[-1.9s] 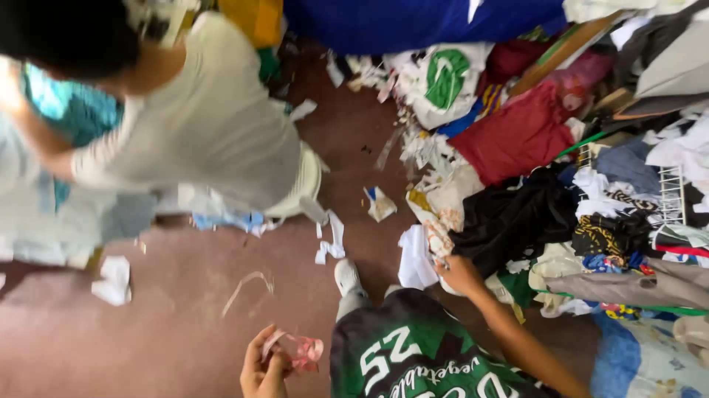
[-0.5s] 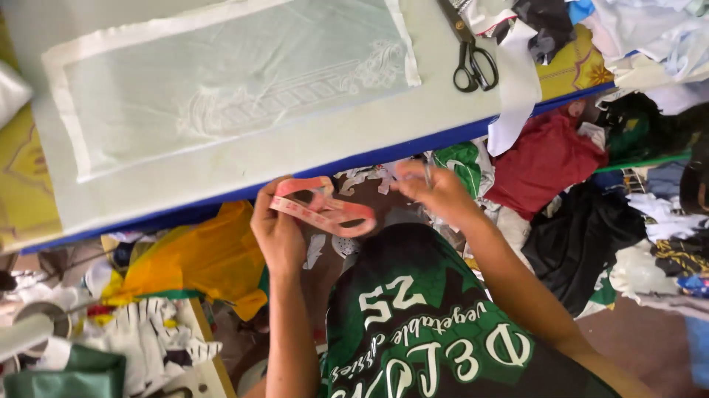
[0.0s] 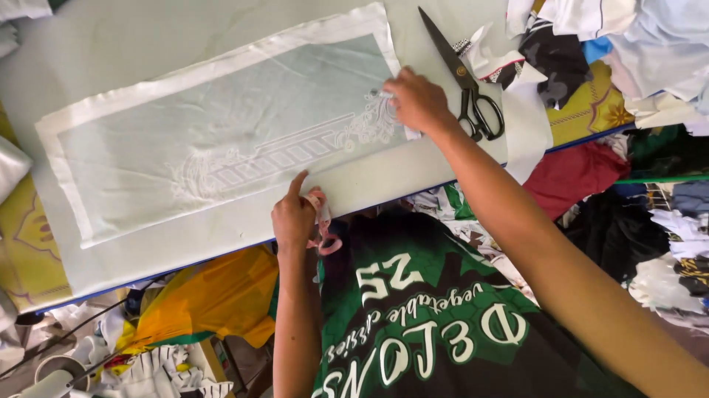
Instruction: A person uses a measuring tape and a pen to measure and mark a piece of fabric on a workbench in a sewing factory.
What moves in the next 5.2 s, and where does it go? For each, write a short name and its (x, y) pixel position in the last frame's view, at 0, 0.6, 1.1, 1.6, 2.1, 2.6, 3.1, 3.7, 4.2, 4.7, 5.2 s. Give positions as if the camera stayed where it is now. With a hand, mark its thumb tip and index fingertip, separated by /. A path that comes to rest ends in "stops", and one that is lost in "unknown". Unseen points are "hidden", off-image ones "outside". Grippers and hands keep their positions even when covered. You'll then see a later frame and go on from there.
pink measuring tape: (322, 223) (346, 185) (366, 152) (350, 133) (370, 130) (389, 189) (381, 140) (400, 150) (412, 168) stops
pen: (384, 93) (374, 176) (438, 139) (455, 118) (449, 111) (448, 166) (421, 187) (428, 190) (436, 211) stops
left hand: (302, 200)/(306, 173) (340, 160)/(349, 141) (321, 167)/(329, 155) (271, 143)/(282, 128) (332, 172)/(328, 159) (363, 171)/(372, 169) (353, 91)/(354, 80) (390, 124)/(389, 111) (391, 139)/(400, 131) (386, 137)/(400, 129) (385, 137)/(400, 129)
right hand: (393, 104)/(385, 95) (347, 196)/(353, 155) (414, 145)/(413, 139) (432, 121)/(432, 118) (427, 122)/(426, 119) (436, 161)/(438, 158) (405, 191)/(401, 191) (414, 193)/(413, 197) (425, 216)/(424, 219) (430, 224)/(429, 226) (429, 225)/(428, 228)

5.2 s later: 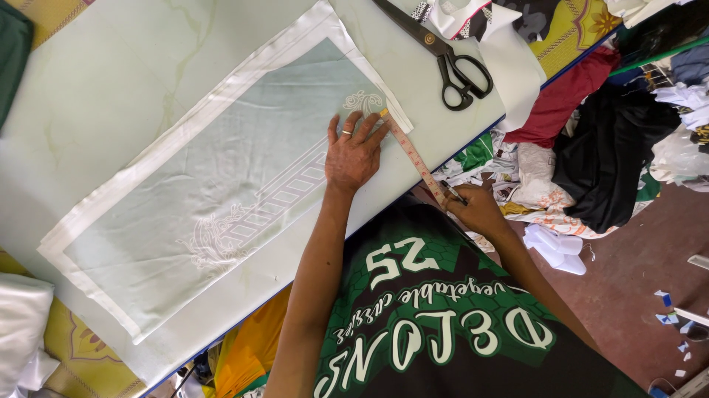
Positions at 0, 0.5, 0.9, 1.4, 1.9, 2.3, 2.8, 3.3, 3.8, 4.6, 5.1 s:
pink measuring tape: (417, 159) (416, 159) (416, 160) (416, 160) (410, 150) (408, 149) (408, 148) (411, 151) (411, 151) (391, 121) (381, 103)
pen: (455, 193) (454, 193) (454, 194) (454, 192) (482, 108) (421, 108) (419, 107) (425, 107) (419, 111) (426, 145) (433, 132)
left hand: (376, 138)/(388, 124) (376, 137)/(388, 125) (376, 138)/(388, 125) (375, 138)/(388, 126) (377, 137)/(390, 124) (377, 137)/(390, 124) (375, 136)/(389, 123) (390, 132)/(389, 123) (393, 131)/(390, 122) (393, 129)/(380, 126) (346, 78)/(343, 71)
right hand: (449, 206)/(449, 209) (447, 204)/(450, 207) (447, 204)/(450, 207) (447, 204)/(448, 204) (453, 115)/(445, 117) (398, 108)/(394, 100) (396, 108)/(391, 101) (401, 106)/(398, 101) (397, 106)/(393, 101) (404, 145)/(405, 138) (413, 132)/(416, 127)

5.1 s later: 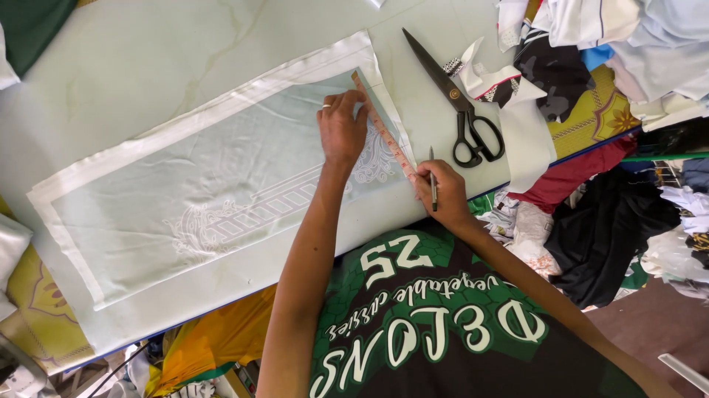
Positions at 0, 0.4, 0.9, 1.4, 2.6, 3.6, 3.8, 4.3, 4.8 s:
pink measuring tape: (391, 142) (392, 141) (391, 141) (393, 147) (391, 147) (396, 153) (398, 159) (318, 187) (302, 195)
pen: (433, 182) (434, 179) (433, 173) (408, 125) (389, 79) (422, 126) (428, 156) (381, 230) (348, 246)
left hand: (365, 109)/(363, 103) (383, 133)/(371, 115) (393, 136)/(370, 111) (391, 137)/(370, 109) (389, 141)/(373, 108) (385, 134)/(377, 116) (386, 140)/(382, 125) (289, 156)/(283, 142) (286, 159)/(270, 145)
right hand: (415, 177)/(418, 174) (417, 173)/(421, 170) (412, 170)/(417, 161) (387, 120)/(384, 115) (363, 89)/(364, 86) (405, 107)/(397, 99) (410, 142)/(408, 126) (360, 227)/(349, 214) (333, 243)/(324, 233)

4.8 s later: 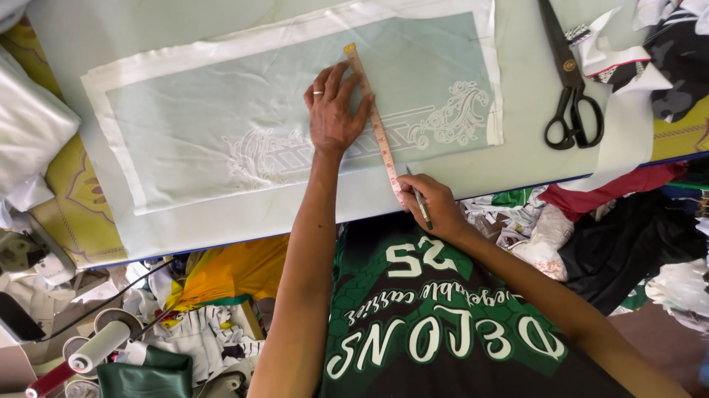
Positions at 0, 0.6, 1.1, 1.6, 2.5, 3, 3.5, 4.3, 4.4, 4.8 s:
pink measuring tape: (381, 138) (373, 143) stops
pen: (420, 201) (404, 200) stops
left hand: (371, 96)/(359, 76) (365, 99)/(359, 79) (361, 96)/(358, 78) (356, 92)/(358, 76) (354, 94)/(358, 76) (353, 93)/(357, 74) (354, 93)/(357, 75) (359, 95)/(356, 73) stops
right hand: (403, 195)/(397, 182) (389, 187)/(381, 180) (383, 191)/(382, 174) stops

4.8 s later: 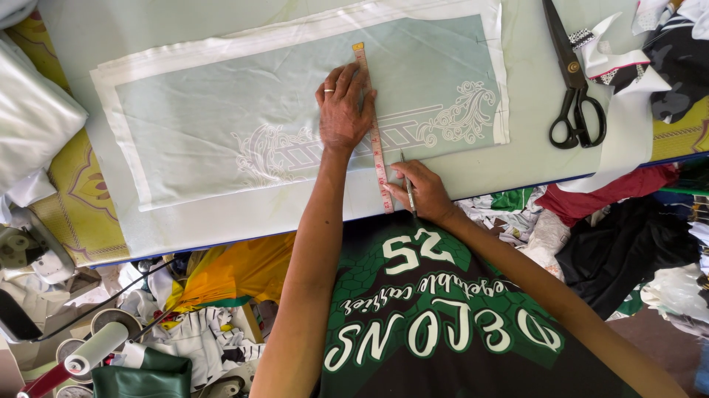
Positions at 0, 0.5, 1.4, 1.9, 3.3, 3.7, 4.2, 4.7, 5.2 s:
pen: (409, 190) (418, 190) (525, 152) stops
right hand: (387, 187)/(391, 169) (395, 181)/(398, 169) (500, 136)/(527, 126) stops

